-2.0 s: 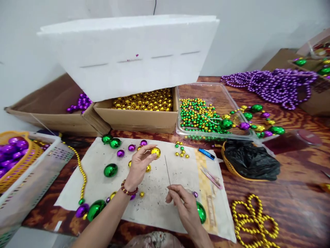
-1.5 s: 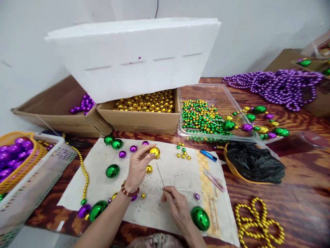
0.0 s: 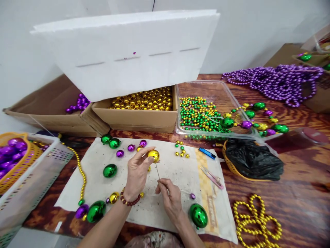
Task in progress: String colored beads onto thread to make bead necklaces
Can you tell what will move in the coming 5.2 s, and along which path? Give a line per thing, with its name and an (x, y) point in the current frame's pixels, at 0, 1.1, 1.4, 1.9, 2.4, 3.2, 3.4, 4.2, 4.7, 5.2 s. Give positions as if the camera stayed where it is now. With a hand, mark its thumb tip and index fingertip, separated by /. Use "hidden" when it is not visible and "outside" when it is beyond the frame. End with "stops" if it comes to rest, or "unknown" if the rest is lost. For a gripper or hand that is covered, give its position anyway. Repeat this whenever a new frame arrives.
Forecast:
long beading needle: (157, 172) (157, 172) (160, 155) (181, 163) (172, 162) (160, 167) (160, 167) (156, 167) (161, 162) (161, 161)
medium gold bead: (153, 156) (155, 160) (161, 165) (177, 171) (171, 172) (163, 176) (163, 177) (161, 179) (164, 175) (164, 175)
small green bead: (177, 145) (177, 145) (177, 145) (177, 145) (176, 144) (153, 150) (153, 149) (149, 151) (162, 169) (162, 168)
left hand: (154, 156)/(154, 149) (155, 161)/(155, 152) (163, 166)/(162, 159) (174, 154)/(179, 152) (177, 147)/(179, 146) (153, 148)/(156, 146) (153, 147)/(154, 147) (148, 147)/(151, 148) (149, 153)/(151, 151) (145, 143)/(147, 137)
right hand: (161, 184)/(156, 185) (159, 180)/(155, 180) (161, 176)/(157, 177) (174, 180)/(171, 184) (172, 181)/(168, 182) (168, 187)/(163, 188) (168, 188)/(163, 188) (164, 187)/(161, 190) (165, 182)/(164, 184) (166, 181)/(164, 184)

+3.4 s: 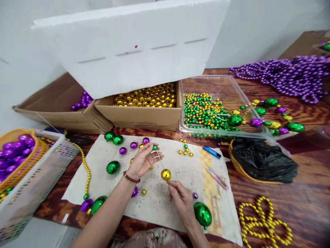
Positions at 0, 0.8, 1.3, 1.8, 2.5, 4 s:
long beading needle: (162, 165) (158, 165) (164, 160) (163, 159) (160, 161) (159, 162)
small green bead: (155, 147) (151, 148) (164, 167) (164, 166) (161, 168) (160, 166)
medium purple bead: (146, 141) (146, 141) (146, 141) (146, 137) (152, 148) (157, 154)
left hand: (155, 145)/(156, 145) (150, 145)/(153, 145) (151, 151)/(154, 149) (148, 141)/(149, 134) (153, 152)/(153, 142) (156, 158)/(157, 146)
right hand: (171, 186)/(165, 186) (167, 185)/(163, 188) (167, 180)/(166, 182) (168, 179)/(166, 182) (166, 181)/(162, 184) (164, 176)/(159, 179)

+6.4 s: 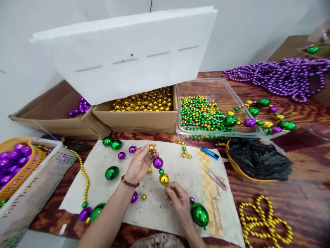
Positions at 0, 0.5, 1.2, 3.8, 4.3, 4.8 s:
long beading needle: (155, 156) (160, 167) (190, 158) hidden hidden hidden
medium gold bead: (164, 179) (163, 177) (174, 179) hidden hidden (147, 201)
small green bead: (161, 172) (161, 169) hidden hidden hidden (154, 201)
medium purple bead: (158, 163) (158, 160) (183, 169) hidden hidden (162, 198)
small gold bead: (151, 148) (155, 152) (187, 157) hidden hidden (168, 194)
unfinished gold, green and purple bead necklace: (97, 212) (97, 212) (108, 213) (92, 215) stops
left hand: (151, 146)/(154, 146) (155, 150)/(157, 148) (188, 159)/(189, 155) (170, 198)/(172, 196) (166, 193)/(168, 191) (113, 171)/(110, 160)
right hand: (168, 188)/(166, 192) (167, 186)/(166, 190) (190, 158)/(189, 159) unknown

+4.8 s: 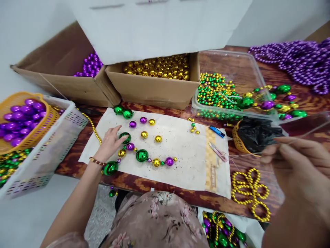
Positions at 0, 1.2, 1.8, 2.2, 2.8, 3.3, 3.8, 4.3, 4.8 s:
long beading needle: hidden (185, 142) (177, 148) (178, 145) (171, 145) (170, 146) stops
large green bead: (125, 138) (166, 133) (171, 133) (169, 127) (166, 124) (166, 123) (162, 124) stops
left hand: (127, 135)/(122, 126) (165, 131)/(167, 127) (169, 131)/(169, 124) (167, 123)/(169, 120) (162, 117)/(165, 118) (163, 117)/(165, 117) (157, 117)/(163, 120) stops

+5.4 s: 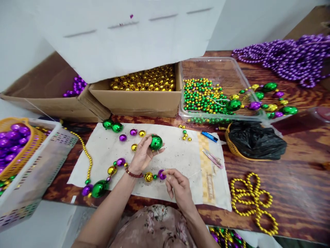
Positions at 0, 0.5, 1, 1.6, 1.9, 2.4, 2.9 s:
long beading needle: (159, 161) (160, 165) (159, 164) (156, 163) (160, 163) (162, 168) (169, 164)
large green bead: (156, 143) (156, 147) (155, 147) (150, 144) (151, 143) (161, 158) (167, 152)
left hand: (152, 138)/(153, 136) (153, 141)/(155, 142) (150, 142)/(151, 141) (145, 139)/(146, 141) (148, 142)/(147, 137) (159, 153)/(157, 149) (167, 149)/(165, 145)
right hand: (165, 176)/(161, 178) (165, 178)/(160, 180) (165, 176)/(160, 177) (164, 174)/(159, 176) (168, 177)/(163, 179) (166, 174)/(162, 178) (173, 170)/(170, 176)

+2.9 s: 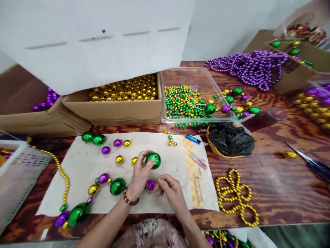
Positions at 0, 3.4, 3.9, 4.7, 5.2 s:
large green bead: (153, 161) hidden hidden (175, 169) (172, 170)
handful of small purple beads: hidden outside hidden hidden (159, 140)
left hand: (152, 158)/(151, 153) outside outside (161, 141)/(162, 140) (160, 140)/(160, 134)

